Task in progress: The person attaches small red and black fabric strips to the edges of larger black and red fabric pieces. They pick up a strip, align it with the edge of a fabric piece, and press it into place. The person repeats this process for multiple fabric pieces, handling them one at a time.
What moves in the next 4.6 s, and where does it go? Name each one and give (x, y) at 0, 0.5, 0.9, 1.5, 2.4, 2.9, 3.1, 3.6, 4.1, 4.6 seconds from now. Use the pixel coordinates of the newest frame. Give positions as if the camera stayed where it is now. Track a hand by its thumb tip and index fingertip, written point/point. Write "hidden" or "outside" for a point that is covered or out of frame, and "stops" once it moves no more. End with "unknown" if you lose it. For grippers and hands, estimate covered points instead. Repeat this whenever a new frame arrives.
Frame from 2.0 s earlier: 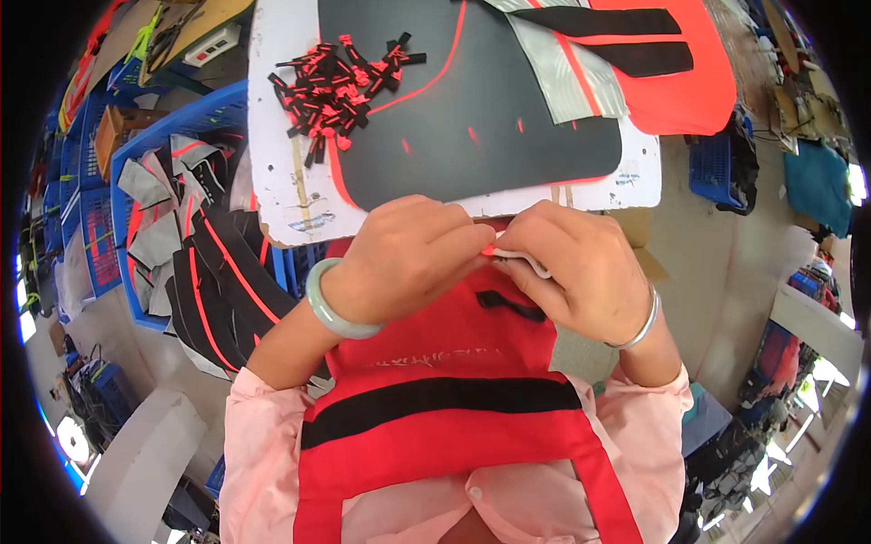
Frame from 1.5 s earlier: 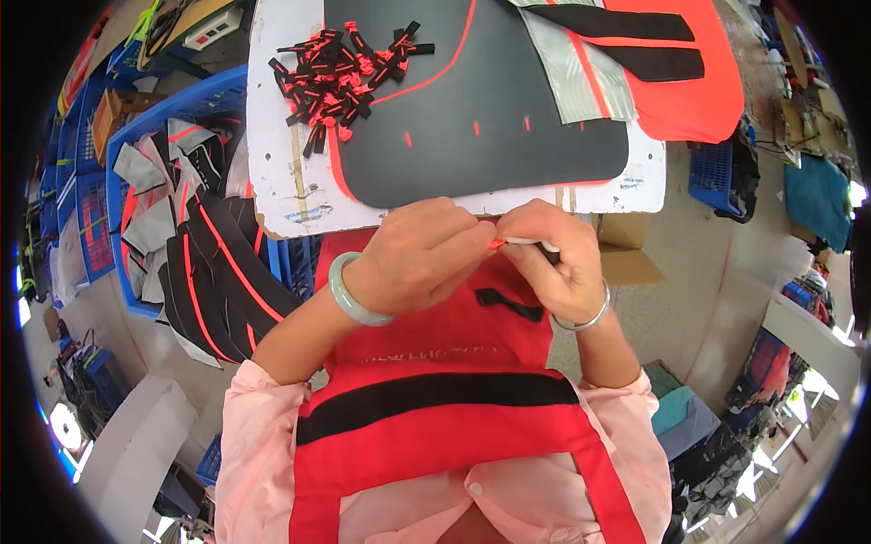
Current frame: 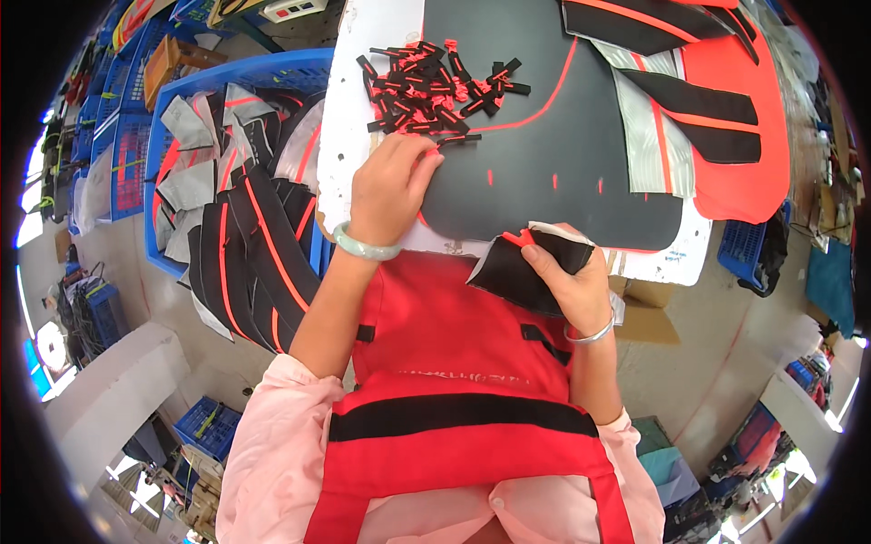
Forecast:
black fabric panel with red zipper and silver lining: (528, 267) (521, 274) (523, 279) (543, 263) (573, 276) (580, 280) (582, 280) (581, 281) (587, 275) (627, 334)
small red zipper slider with black pull strip: (430, 150) (492, 237) (494, 242) (508, 225) (560, 263) (569, 263) (568, 264) (566, 260) (570, 263) (609, 321)
left hand: (434, 157)/(428, 147) (482, 220)/(493, 232) (487, 229)/(489, 250) (514, 239)/(520, 206) (534, 259)/(570, 242) (543, 256)/(581, 245) (546, 257)/(582, 245) (545, 255)/(577, 241) (546, 258)/(580, 246) (585, 327)/(614, 313)
right hand: (528, 250)/(524, 230) (520, 257)/(530, 237) (528, 253)/(527, 239) (539, 245)/(544, 230) (558, 279)/(572, 269) (562, 276)/(585, 277) (563, 278)/(584, 278) (565, 279)/(585, 276) (566, 270)/(582, 266) (594, 317)/(606, 304)

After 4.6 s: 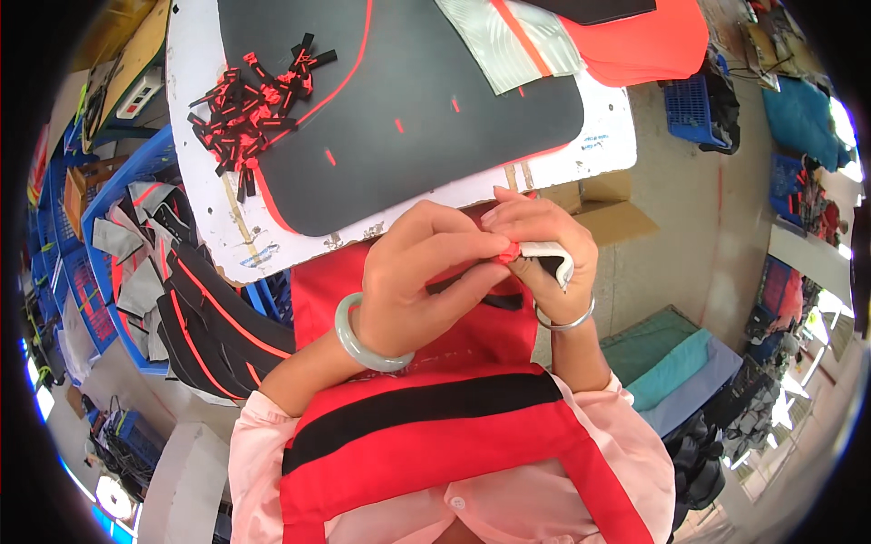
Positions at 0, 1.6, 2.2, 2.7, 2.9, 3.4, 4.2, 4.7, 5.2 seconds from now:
black fabric panel with red zipper and silver lining: (542, 258) (514, 249) (532, 222) (532, 231) (532, 239) (554, 273) (555, 277) stops
small red zipper slider with black pull strip: (508, 253) (488, 245) (502, 212) (516, 215) (512, 225) (524, 263) (528, 270) stops
left hand: (486, 270)/(502, 243) (480, 256)/(481, 243) (490, 247)/(492, 227) (492, 240)/(502, 206) (484, 244)/(506, 215) (513, 275)/(524, 252) (516, 279)/(529, 261) stops
right hand: (498, 253)/(498, 234) (490, 244)/(488, 231) (512, 210)/(505, 200) (513, 220)/(510, 202) (506, 230)/(511, 208) (510, 265)/(520, 247) (521, 266)/(522, 256) stops

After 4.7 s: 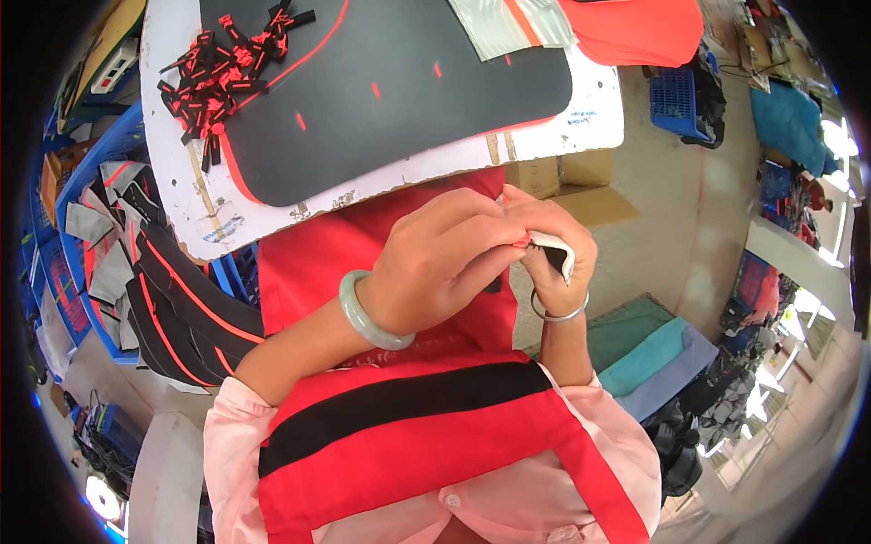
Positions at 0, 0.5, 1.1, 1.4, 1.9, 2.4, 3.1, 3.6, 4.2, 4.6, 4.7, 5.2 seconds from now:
black fabric panel with red zipper and silver lining: (551, 250) (549, 252) (545, 249) (547, 253) (540, 238) (536, 242) (540, 247) (536, 247) (563, 229) (648, 358) (606, 339) (497, 245)
small red zipper slider with black pull strip: (523, 242) (520, 244) (515, 244) (518, 245) (508, 227) (506, 231) (511, 239) (506, 240) (545, 211) (634, 321) (564, 359) (451, 314)
left hand: (508, 251)/(523, 233) (506, 252)/(517, 232) (504, 253)/(515, 236) (507, 254)/(520, 238) (500, 236)/(511, 218) (493, 240)/(501, 221) (501, 250)/(506, 232) (496, 248)/(503, 232) (520, 217)/(540, 190) (593, 285)/(652, 300) (526, 326)/(574, 340) (444, 326)/(454, 307)
right hand: (511, 238)/(512, 225) (509, 237)/(511, 226) (510, 241)/(506, 226) (512, 242)/(508, 226) (507, 232)/(503, 216) (503, 234)/(501, 219) (508, 240)/(504, 224) (505, 238)/(501, 227) (534, 212)/(546, 191) (598, 299)/(653, 286) (539, 342)/(571, 328) (442, 316)/(452, 301)

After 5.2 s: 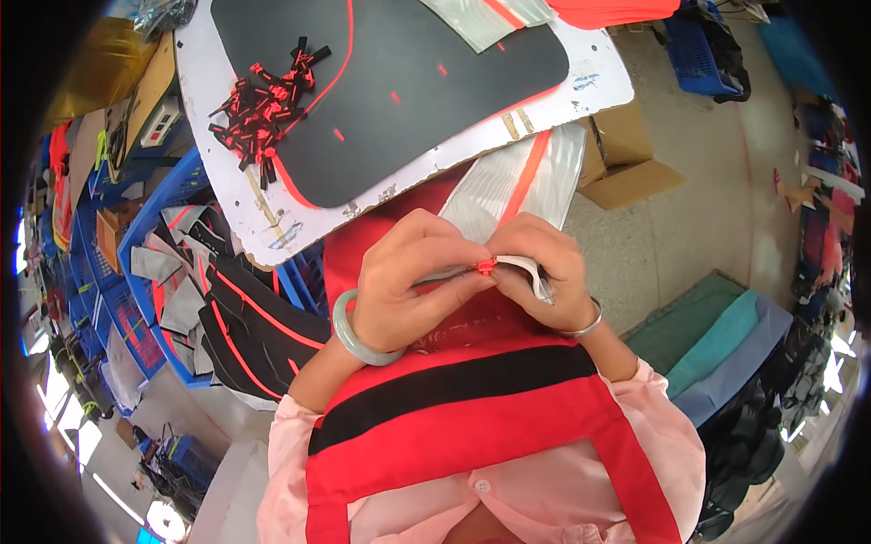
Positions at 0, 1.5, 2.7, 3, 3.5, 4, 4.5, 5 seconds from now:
black fabric panel with red zipper and silver lining: (517, 197) (515, 191) (502, 186) (504, 181) (505, 178) stops
small red zipper slider with black pull strip: (486, 267) (480, 264) (510, 258) (516, 254) (507, 240) (511, 238) (490, 212) (500, 244)
left hand: (483, 282)/(485, 257) (476, 276)/(476, 252) (505, 272)/(502, 252) (510, 270)/(506, 250) (503, 255)/(502, 239) (504, 254)/(502, 235) (493, 227)/(487, 212) (500, 254)/(493, 236)
right hand: (483, 276)/(485, 255) (478, 272)/(477, 248) (504, 256)/(502, 242) (509, 254)/(507, 241) (510, 251)/(507, 230) (509, 247)/(506, 230) (501, 226)/(498, 213) (500, 249)/(493, 233)

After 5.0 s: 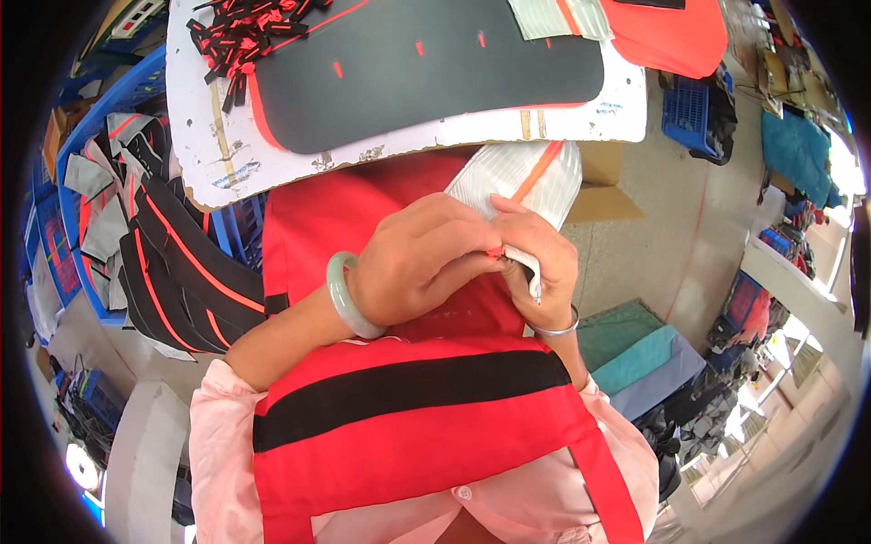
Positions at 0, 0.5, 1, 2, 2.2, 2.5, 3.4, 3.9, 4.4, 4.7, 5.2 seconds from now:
black fabric panel with red zipper and silver lining: (524, 184) (517, 182) (513, 186) (500, 188) stops

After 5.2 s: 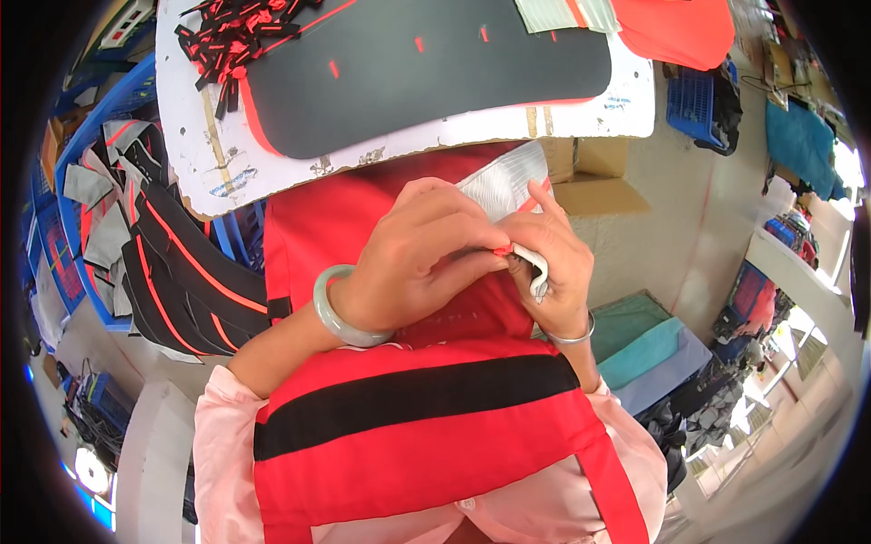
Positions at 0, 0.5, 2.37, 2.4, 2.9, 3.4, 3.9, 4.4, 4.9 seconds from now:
black fabric panel with red zipper and silver lining: (510, 185) (515, 186) (484, 185) (486, 184) (502, 187) (503, 190) (509, 187) (501, 181) (510, 182)
small red zipper slider with black pull strip: (502, 250) (499, 242) (438, 180) (438, 183) (458, 238) (434, 226) (434, 235) (455, 241) (469, 207)
left hand: (491, 262)/(501, 242) (482, 250)/(493, 230) (426, 178)/(438, 170) (429, 188)/(439, 174) (443, 245)/(460, 231) (428, 236)/(437, 222) (431, 254)/(441, 233) (448, 252)/(460, 234) (457, 222)/(464, 206)
right hand: (493, 252)/(499, 237) (491, 240)/(492, 228) (450, 181)/(445, 171) (451, 189)/(448, 179) (462, 246)/(464, 225) (451, 241)/(458, 223) (446, 245)/(461, 228) (454, 241)/(465, 227) (465, 218)/(466, 207)

